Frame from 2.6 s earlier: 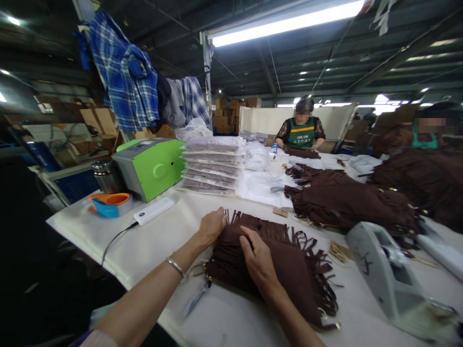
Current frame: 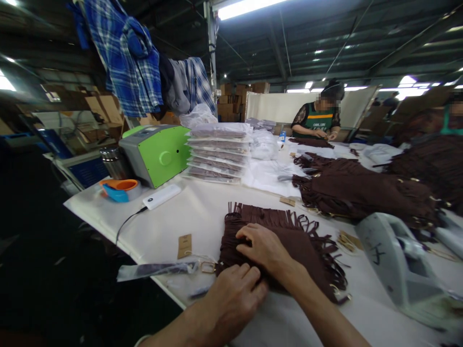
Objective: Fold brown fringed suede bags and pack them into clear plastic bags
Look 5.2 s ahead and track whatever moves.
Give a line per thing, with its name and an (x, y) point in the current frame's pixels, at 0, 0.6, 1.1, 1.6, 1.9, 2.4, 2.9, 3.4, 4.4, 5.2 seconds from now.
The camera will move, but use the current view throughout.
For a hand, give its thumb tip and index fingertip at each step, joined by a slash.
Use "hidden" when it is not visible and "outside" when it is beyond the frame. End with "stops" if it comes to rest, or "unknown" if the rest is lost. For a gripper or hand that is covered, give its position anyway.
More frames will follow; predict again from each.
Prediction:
brown fringed suede bag: (276, 253) (274, 253) (274, 252) (277, 256) (275, 253) (273, 253) (276, 252) (273, 254) (265, 252) (266, 254)
left hand: (260, 295)/(267, 289) (219, 248)/(227, 248) (224, 252)/(237, 251) (214, 248)/(228, 235) (216, 253)/(229, 239) (241, 265)/(248, 241) (249, 254)/(248, 226) (236, 212)/(237, 216) (231, 204)/(234, 207) (234, 214)/(237, 218)
right hand: (244, 244)/(237, 240) (251, 242)/(242, 244) (269, 240)/(263, 241) (237, 289)/(232, 283) (245, 263)/(247, 268) (274, 251)/(270, 237) (274, 251)/(269, 237) (278, 244)/(272, 234) (246, 219)/(245, 219) (248, 219)/(248, 221)

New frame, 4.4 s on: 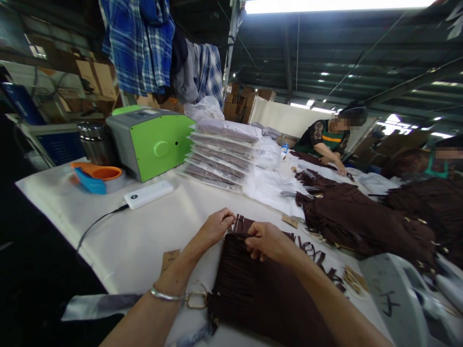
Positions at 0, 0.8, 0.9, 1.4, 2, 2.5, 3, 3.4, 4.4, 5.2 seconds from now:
left hand: (233, 218)/(236, 222) (234, 231)/(237, 236) (233, 230)/(237, 234) (230, 225)/(236, 230) (239, 234)/(242, 234) (233, 224)/(235, 228) (231, 223)/(233, 225) (240, 236)/(244, 235) (261, 281)/(247, 244) (235, 247)/(238, 250)
right hand: (249, 241)/(248, 241) (252, 242)/(251, 243) (247, 241)/(247, 234) (243, 240)/(235, 232) (250, 249)/(253, 253) (245, 246)/(241, 243) (241, 241)/(238, 238) (257, 254)/(257, 254) (284, 289)/(279, 267) (284, 288)/(279, 267)

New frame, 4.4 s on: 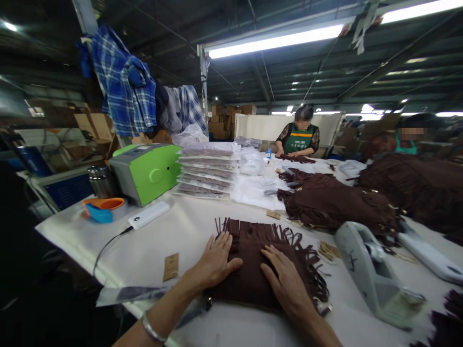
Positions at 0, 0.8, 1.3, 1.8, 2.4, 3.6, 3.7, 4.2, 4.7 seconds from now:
brown fringed suede bag: (258, 268) (258, 267) (258, 267) (258, 266) (261, 267) (246, 266) stops
left hand: (243, 261)/(234, 238) (223, 241)/(226, 243) (216, 240)/(224, 242) (229, 235)/(229, 226) (245, 233)/(247, 224) (202, 281)/(213, 278) (200, 282)/(212, 276) (202, 290)/(214, 283) (220, 281)/(225, 284)
right hand: (264, 265)/(261, 251) (264, 265)/(261, 251) (264, 265)/(261, 251) (265, 265)/(261, 251) (266, 264)/(261, 251) (252, 264)/(251, 252) stops

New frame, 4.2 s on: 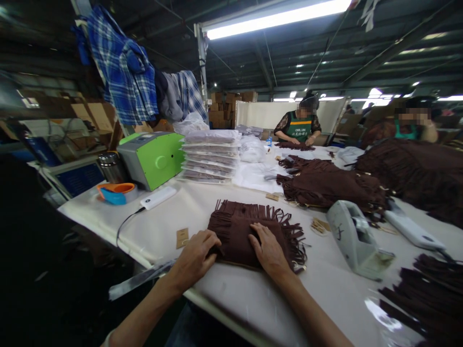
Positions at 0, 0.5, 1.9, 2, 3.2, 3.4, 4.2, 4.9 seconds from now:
brown fringed suede bag: (247, 237) (247, 237) (240, 235) stops
left hand: (209, 253)/(219, 248) (224, 246)/(228, 249) (282, 261)/(286, 265) (281, 259)/(286, 264) (275, 249)/(276, 233) (275, 250)/(276, 232) (255, 212)/(258, 213) (263, 233)/(267, 239)
right hand: (250, 236)/(249, 226) (251, 236)/(250, 226) (337, 275)/(323, 275) (332, 274)/(316, 276) (300, 223)/(280, 222) (288, 224)/(278, 227) (236, 261)/(239, 232) (281, 263)/(267, 247)

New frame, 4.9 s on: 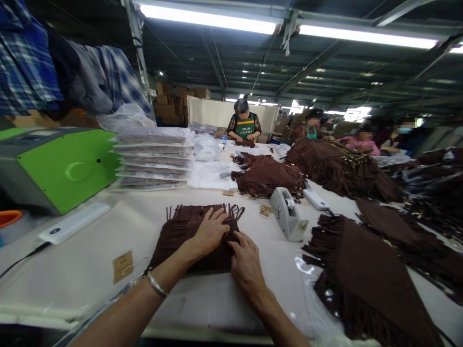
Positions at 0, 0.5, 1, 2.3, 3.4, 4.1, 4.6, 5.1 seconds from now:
brown fringed suede bag: (197, 241) (198, 241) (197, 242) (199, 248) (208, 256) (207, 254) stops
left hand: (221, 232)/(225, 237) (221, 231)/(231, 235) (216, 228)/(230, 230) (178, 229)/(174, 218) (161, 214)/(159, 217) (158, 216)/(158, 218) (163, 215)/(162, 222) (189, 217)/(189, 218)
right hand: (238, 256)/(226, 244) (246, 251)/(236, 239) (240, 246)/(230, 234) (219, 238)/(222, 221) (248, 215)/(249, 213) (226, 225)/(225, 226) (227, 226)/(226, 219) (237, 219)/(235, 217)

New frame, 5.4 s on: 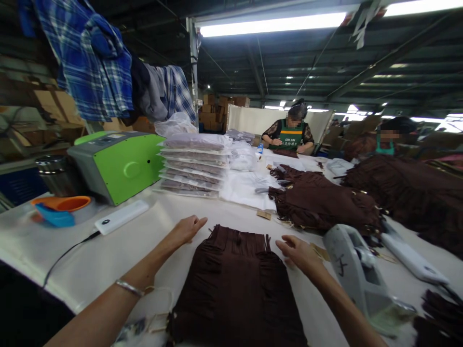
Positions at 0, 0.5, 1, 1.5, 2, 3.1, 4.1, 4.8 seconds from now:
brown fringed suede bag: (237, 293) (236, 283) (234, 304) (230, 309) (231, 305) (234, 301) stops
left hand: (207, 215)/(201, 227) (238, 242)/(240, 233) (228, 285)/(227, 283) (214, 269)/(229, 250) (218, 270)/(221, 273) (214, 248)/(218, 249) (188, 254)/(192, 254) (187, 257)/(192, 257)
right hand: (278, 239)/(280, 239) (239, 238)/(242, 232) (245, 282)/(249, 287) (244, 265)/(239, 255) (230, 269)/(228, 269) (199, 323)/(203, 272) (198, 292)/(191, 293) (190, 299)/(184, 307)

